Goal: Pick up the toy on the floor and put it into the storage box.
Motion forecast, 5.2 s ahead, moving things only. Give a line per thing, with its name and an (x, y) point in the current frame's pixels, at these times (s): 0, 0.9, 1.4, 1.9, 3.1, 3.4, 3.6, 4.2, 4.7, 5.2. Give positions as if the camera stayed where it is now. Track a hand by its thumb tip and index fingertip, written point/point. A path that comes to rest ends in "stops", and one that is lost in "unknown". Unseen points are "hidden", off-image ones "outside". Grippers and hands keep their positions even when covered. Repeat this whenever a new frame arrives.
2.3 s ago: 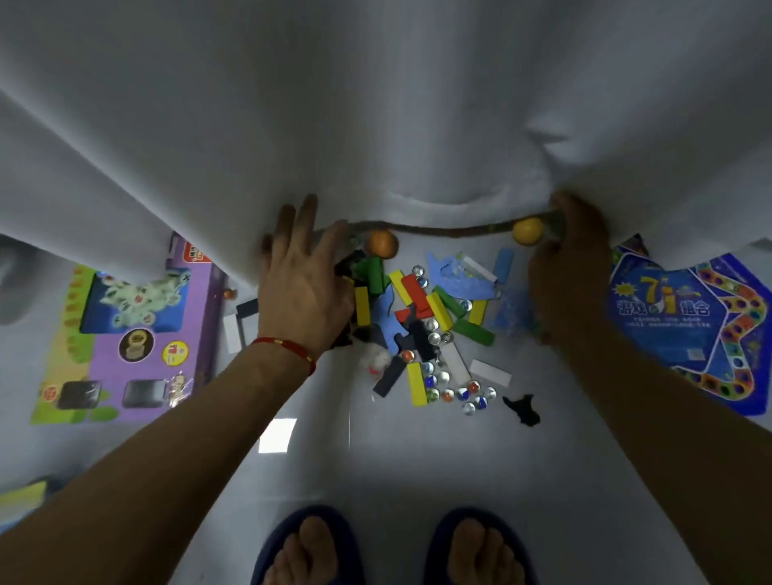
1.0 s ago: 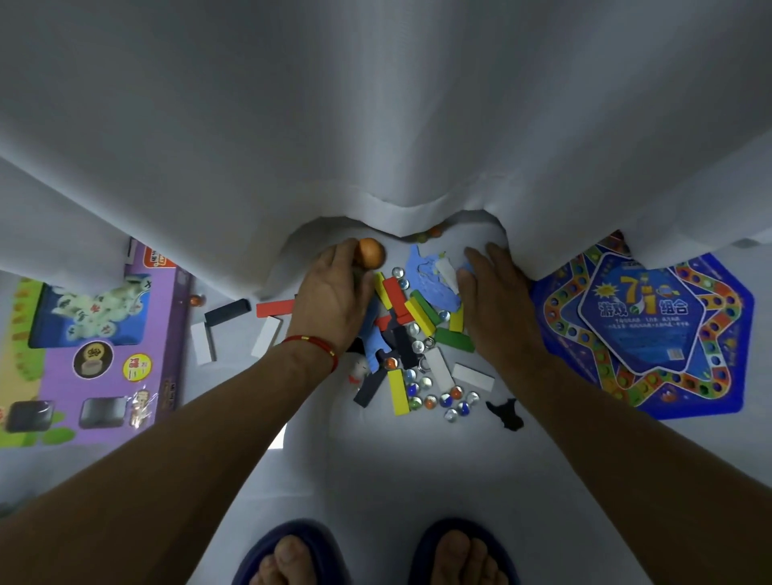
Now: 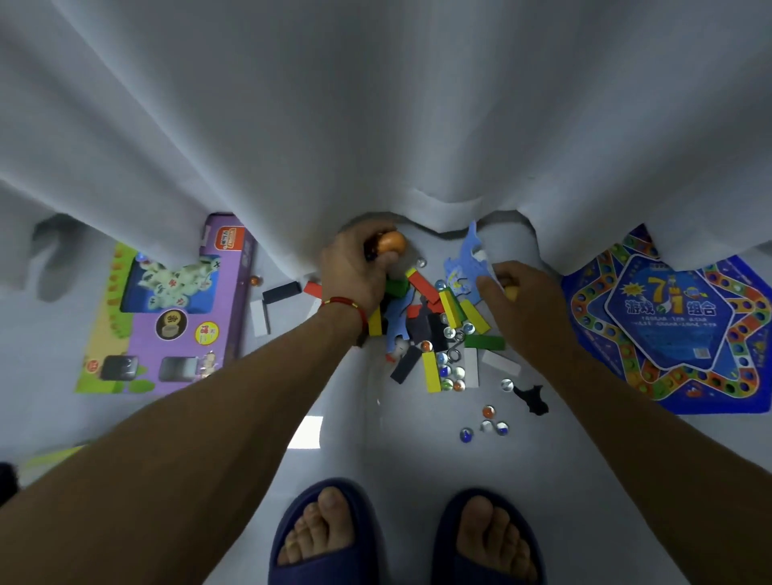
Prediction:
small black animal cutout: (532, 399) (532, 399) (532, 399) (532, 399) (532, 400) (530, 399) (538, 414) (451, 527) hidden hidden
blue glass marble: (466, 434) (466, 434) (466, 434) (466, 434) (419, 403) (402, 412) (388, 419) (333, 447) hidden hidden

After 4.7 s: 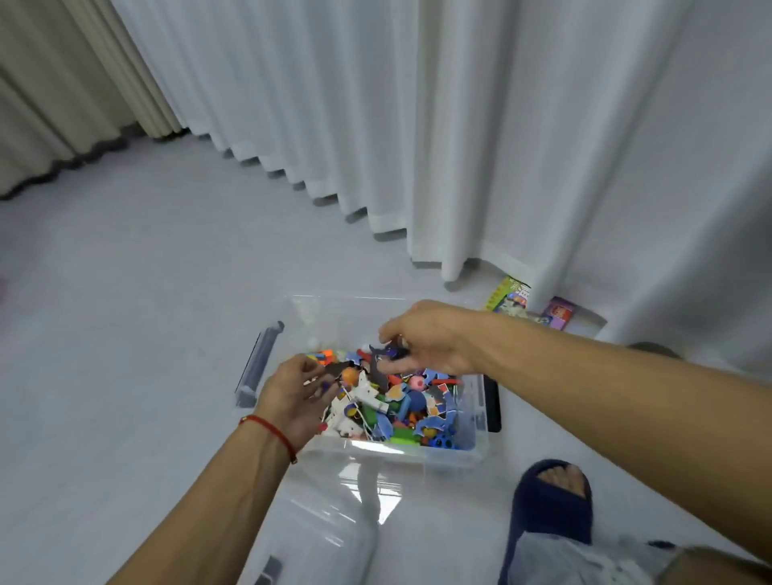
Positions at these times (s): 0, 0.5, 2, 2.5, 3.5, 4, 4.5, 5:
green and yellow blocks: hidden hidden hidden hidden (698, 429) (699, 424) (761, 444) (675, 419)
dark fish cutout: hidden hidden hidden hidden hidden hidden (661, 407) (532, 371)
left hand: (320, 366)/(322, 367) (421, 353)/(424, 356) (703, 404)/(733, 357) (677, 381)/(686, 361) (671, 369)/(683, 378) (662, 420)/(638, 403) (654, 415)/(637, 402) (514, 375)/(523, 393)
right hand: (380, 337)/(380, 337) (595, 334)/(585, 351) outside (740, 425)/(727, 393) (758, 411)/(750, 422) (683, 414)/(711, 425) (744, 433)/(753, 449) (634, 397)/(622, 404)

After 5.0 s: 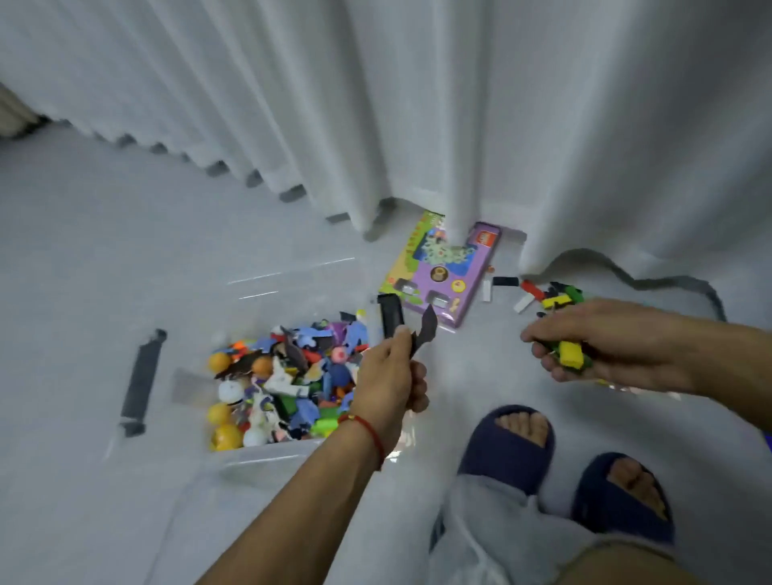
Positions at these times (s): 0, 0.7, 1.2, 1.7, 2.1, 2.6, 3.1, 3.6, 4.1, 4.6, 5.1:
black block: (505, 281) (505, 281) (505, 281) hidden hidden hidden (511, 314) (516, 305) (519, 301) (490, 340) hidden
handful of blocks and cutouts: hidden hidden (571, 309) (571, 309) (571, 309) (570, 306) (572, 315) (575, 320) (593, 317) (630, 339) (220, 344)
left hand: (408, 336)/(416, 356) (127, 403)/(131, 403) (491, 327)/(497, 313) (536, 292)/(533, 262) (537, 280)/(531, 257) (517, 317)/(522, 297) (509, 312)/(508, 293) (520, 306)/(523, 295) (523, 303)/(522, 294) (489, 351)/(498, 333) (165, 405)/(163, 406)
right hand: (529, 336)/(523, 344) (204, 338)/(232, 344) (678, 337)/(683, 358) (590, 320)/(585, 293) (589, 308)/(591, 286) (570, 314)/(579, 286) (582, 346)/(565, 311) (591, 349)/(579, 311) (590, 321)/(588, 307) (613, 316)/(602, 337) (149, 360)/(181, 356)

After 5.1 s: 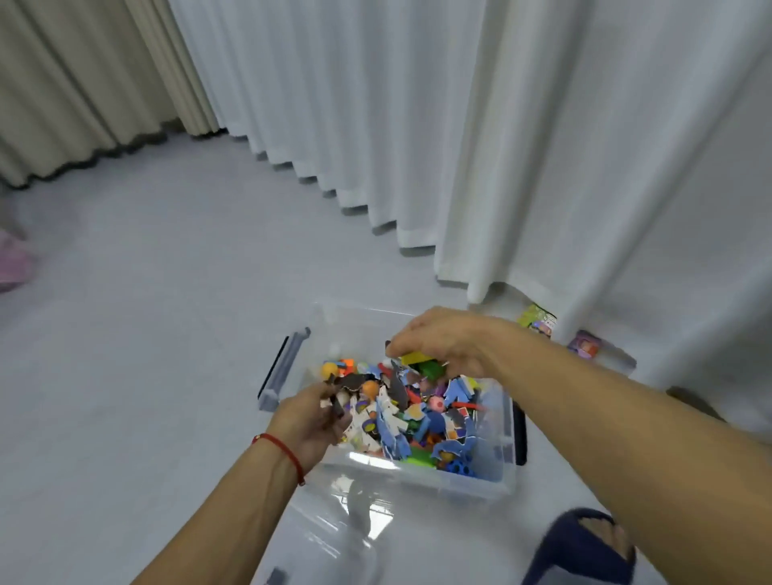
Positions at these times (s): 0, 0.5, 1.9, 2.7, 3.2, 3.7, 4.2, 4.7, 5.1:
white block: (597, 418) (597, 418) hidden (619, 435) (655, 442) (669, 458) (671, 467) (639, 465) (609, 463)
white block: (613, 433) (613, 433) (616, 441) (607, 459) (646, 458) (655, 476) (658, 484) (629, 479) (600, 474)
dark animal cutouts: (636, 452) (636, 452) hidden (655, 456) (763, 491) (712, 496) (704, 486) (770, 549) outside
left hand: (339, 395)/(341, 395) (407, 377)/(412, 355) (622, 450)/(627, 424) (622, 436)/(611, 440) (649, 444)/(668, 448) (666, 452)/(674, 467) (668, 461)/(679, 476) (715, 538)/(711, 539) (714, 546)/(701, 538)
right hand: (386, 357)/(395, 362) (569, 344)/(569, 348) (640, 468)/(635, 439) (661, 457)/(674, 441) (763, 469)/(754, 462) (699, 490)/(725, 484) (698, 486)/(719, 475) outside/(762, 534) outside/(769, 561)

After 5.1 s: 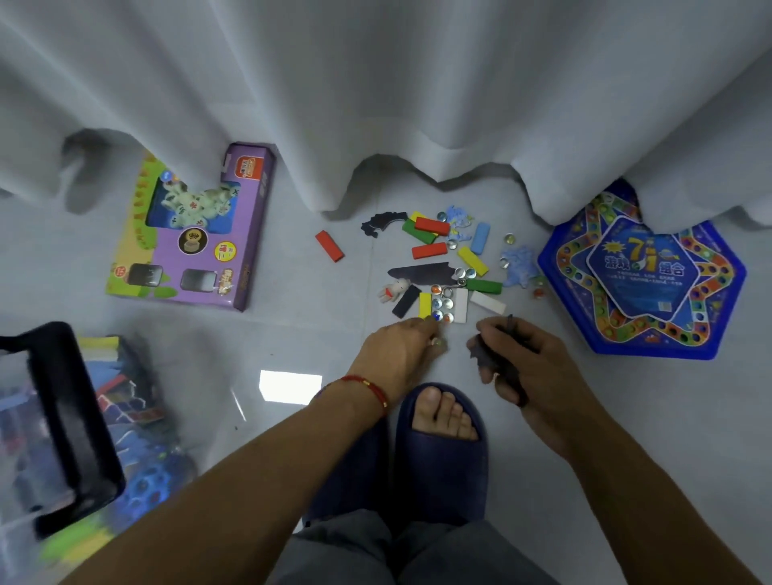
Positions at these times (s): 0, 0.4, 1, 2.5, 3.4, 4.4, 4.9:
white block: (211, 417) (68, 532) hidden hidden hidden hidden hidden
white block: (216, 433) (77, 541) hidden hidden hidden hidden hidden
dark animal cutouts: (495, 358) (318, 266) hidden hidden hidden hidden hidden
red block: (329, 246) (329, 246) hidden hidden (368, 296) (380, 363) (380, 367)
black seahorse cutout: (382, 222) (382, 222) hidden (384, 224) (365, 251) (383, 324) (381, 327)
left hand: (440, 339)/(432, 334) (52, 463)/(69, 453) outside (373, 235)/(364, 206) (378, 268)/(362, 274) (395, 347)/(383, 346) (394, 350)/(385, 349)
right hand: (486, 332)/(475, 337) (240, 231)/(253, 257) unknown

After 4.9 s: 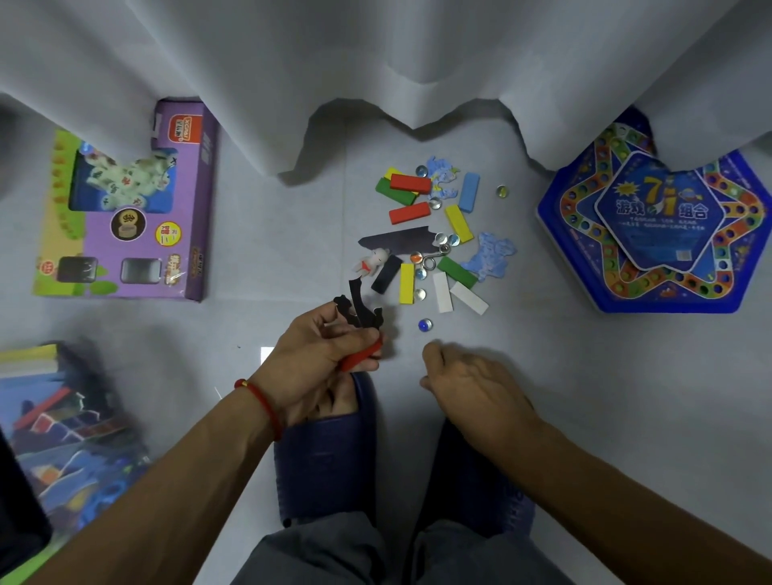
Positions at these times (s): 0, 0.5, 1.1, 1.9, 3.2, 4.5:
red block: (361, 352) (364, 352) (360, 366) outside hidden hidden
black seahorse cutout: (358, 306) (363, 305) (352, 317) outside hidden hidden
blue glass marble: (425, 324) (425, 324) (421, 340) hidden hidden hidden
red, green and yellow blocks: (404, 186) (404, 186) (404, 186) (404, 186) (404, 186) (367, 202)
left hand: (373, 334)/(364, 331) (376, 335)/(364, 330) (373, 347)/(358, 349) outside (389, 249)/(389, 227) (356, 219)/(351, 214)
right hand: (447, 410)/(449, 370) (435, 341)/(442, 369) (417, 335)/(431, 320) unknown

